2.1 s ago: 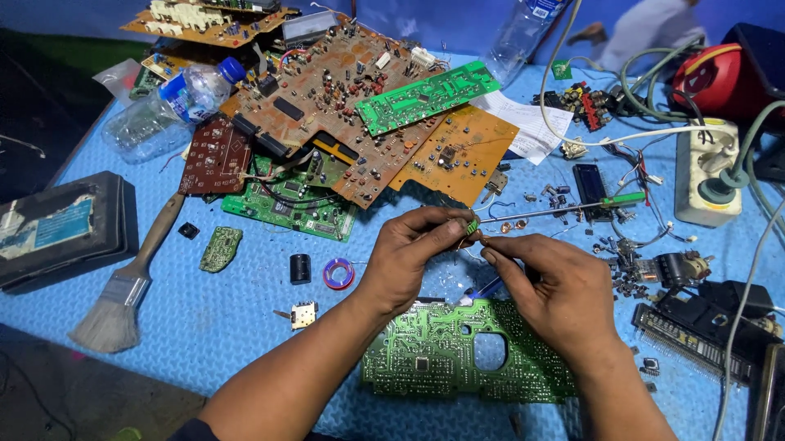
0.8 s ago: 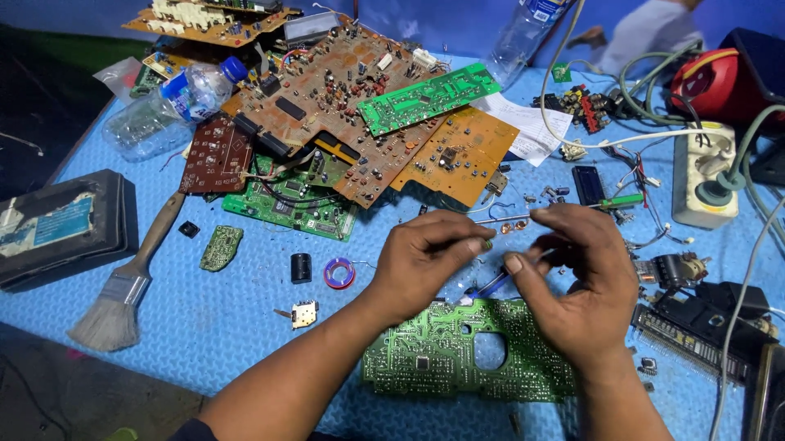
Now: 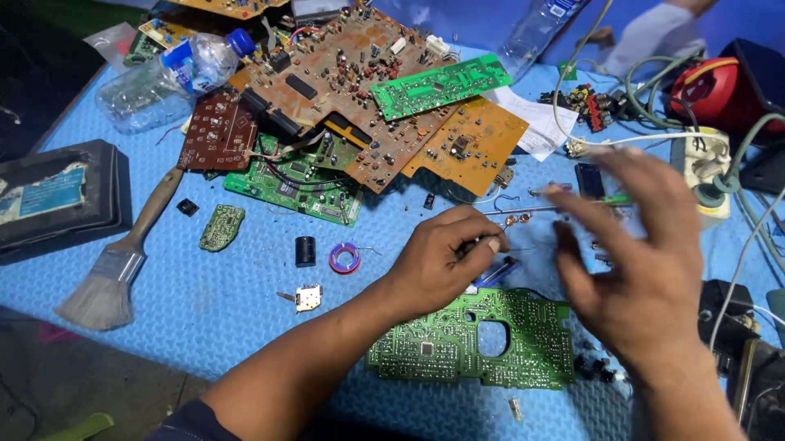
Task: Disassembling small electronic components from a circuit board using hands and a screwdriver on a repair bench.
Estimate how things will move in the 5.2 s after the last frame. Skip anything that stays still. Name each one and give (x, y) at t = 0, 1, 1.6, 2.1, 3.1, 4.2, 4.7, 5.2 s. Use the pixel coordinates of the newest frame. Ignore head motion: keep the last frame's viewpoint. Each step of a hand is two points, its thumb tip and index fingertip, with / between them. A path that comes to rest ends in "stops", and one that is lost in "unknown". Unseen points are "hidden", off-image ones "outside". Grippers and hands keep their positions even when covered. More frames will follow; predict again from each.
small green toroid coil with copper wire: hidden hidden (482, 232) (481, 230) (487, 236) (494, 227) (499, 237) (505, 246)
left hand: (493, 243)/(508, 244) (494, 241)/(507, 244) (487, 243)/(502, 222) (486, 238)/(499, 220) (482, 244)/(484, 224) (485, 242)/(491, 206) (497, 255)/(499, 224) (501, 263)/(509, 233)
right hand: (563, 220)/(554, 191) (776, 102)/(752, 108) (642, 165)/(656, 135) (531, 278)/(522, 266) (508, 234)/(506, 229) (521, 251)/(526, 244) (520, 251)/(526, 254) (521, 252)/(524, 251)

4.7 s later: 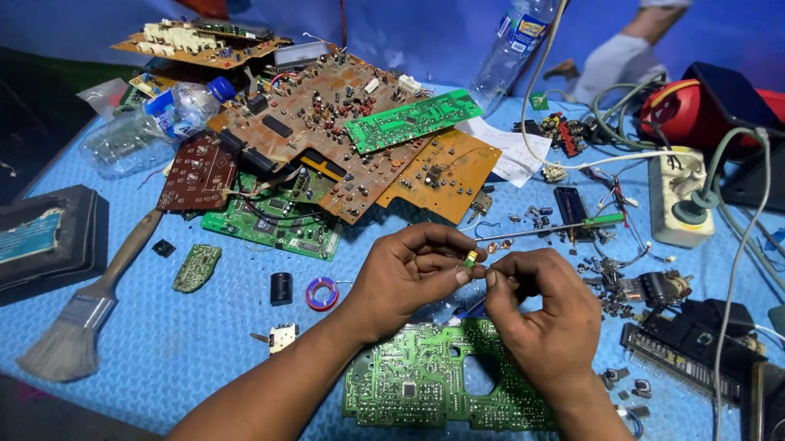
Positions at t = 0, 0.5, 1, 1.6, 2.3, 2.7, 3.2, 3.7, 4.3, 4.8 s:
left hand: (468, 278)/(468, 246) (473, 286)/(479, 255) (468, 271)/(467, 230) (465, 275)/(469, 245) (471, 277)/(476, 246) (461, 283)/(478, 245) (461, 267)/(460, 245) (466, 273)/(475, 256) (472, 279)/(479, 256) (461, 264)/(470, 240)
right hand: (493, 273)/(500, 276) (494, 274)/(498, 274) (492, 273)/(498, 260) (481, 281)/(489, 260) (487, 282)/(487, 263) (489, 275)/(498, 263) (485, 281)/(491, 259) (480, 282)/(483, 274) (485, 278)/(492, 277) (488, 278)/(490, 268)

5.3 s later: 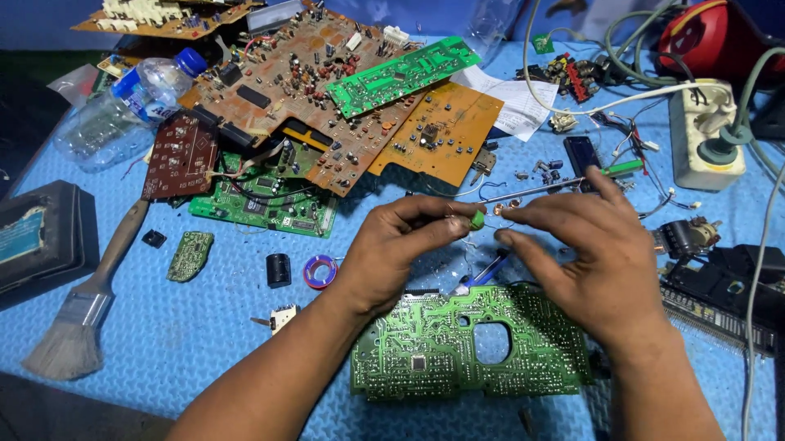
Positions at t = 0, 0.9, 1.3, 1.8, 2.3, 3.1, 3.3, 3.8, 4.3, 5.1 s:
small green toroid coil with copper wire: (476, 220) (488, 233) (483, 223) (465, 209) (467, 205) (471, 212) (484, 223) stops
left hand: (461, 228)/(468, 212) (475, 240)/(485, 222) (473, 235)/(483, 207) (453, 212)/(466, 196) (453, 209)/(467, 193) (458, 215)/(472, 199) (470, 231)/(479, 205) (476, 232)/(494, 215) stops
right hand: (502, 239)/(507, 221) (488, 248)/(498, 243) (491, 242)/(494, 235) (496, 233)/(498, 218) (514, 225)/(513, 212) (487, 250)/(496, 213) (495, 242)/(496, 232) (488, 246)/(492, 239) (493, 246)/(493, 231) (489, 241)/(490, 237)

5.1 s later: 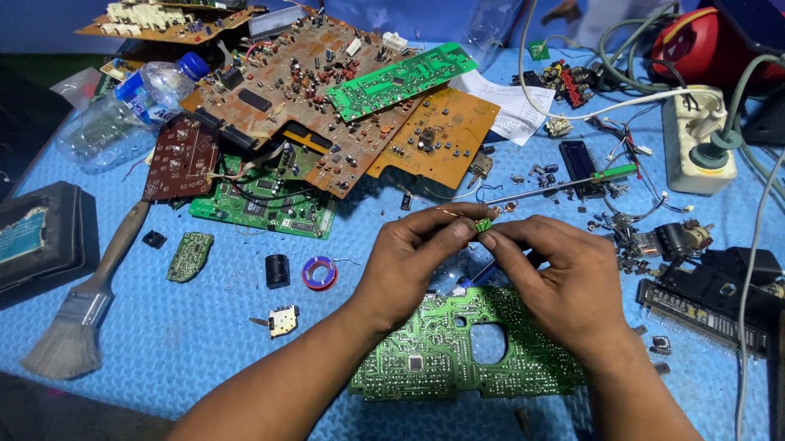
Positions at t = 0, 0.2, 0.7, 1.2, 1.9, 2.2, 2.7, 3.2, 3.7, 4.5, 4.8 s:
small green toroid coil with copper wire: (482, 225) (464, 210) (468, 212) hidden hidden hidden (466, 219) (469, 223) (465, 209) (473, 214) (480, 220)
left hand: (469, 230)/(486, 215) (451, 211)/(469, 200) (455, 215)/(472, 200) (478, 245)/(486, 239) (444, 210)/(450, 200) (438, 203)/(442, 189) (473, 238)/(470, 201) (467, 232)/(477, 202) (463, 232)/(463, 196) (471, 237)/(475, 188) (477, 242)/(480, 204)
right hand: (487, 241)/(487, 238) (489, 241)/(488, 225) (493, 239)/(489, 228) (483, 252)/(494, 216) (532, 261)/(525, 207) (608, 192)/(608, 155) (561, 246)/(556, 263) (514, 231)/(504, 204) (513, 240)/(509, 222) (521, 228)/(511, 214) (505, 236)/(512, 214)

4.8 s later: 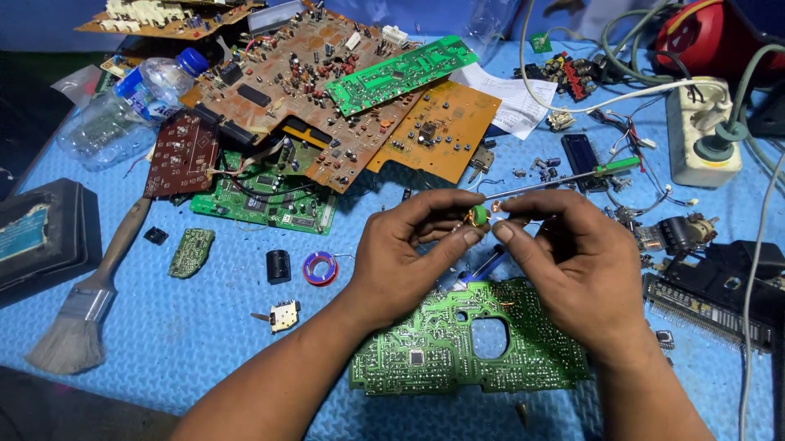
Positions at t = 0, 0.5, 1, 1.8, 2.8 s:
right hand: (504, 232)/(511, 209) (512, 222)/(510, 213) (496, 226)/(495, 225) (497, 229)/(494, 220) (516, 219)/(516, 214)

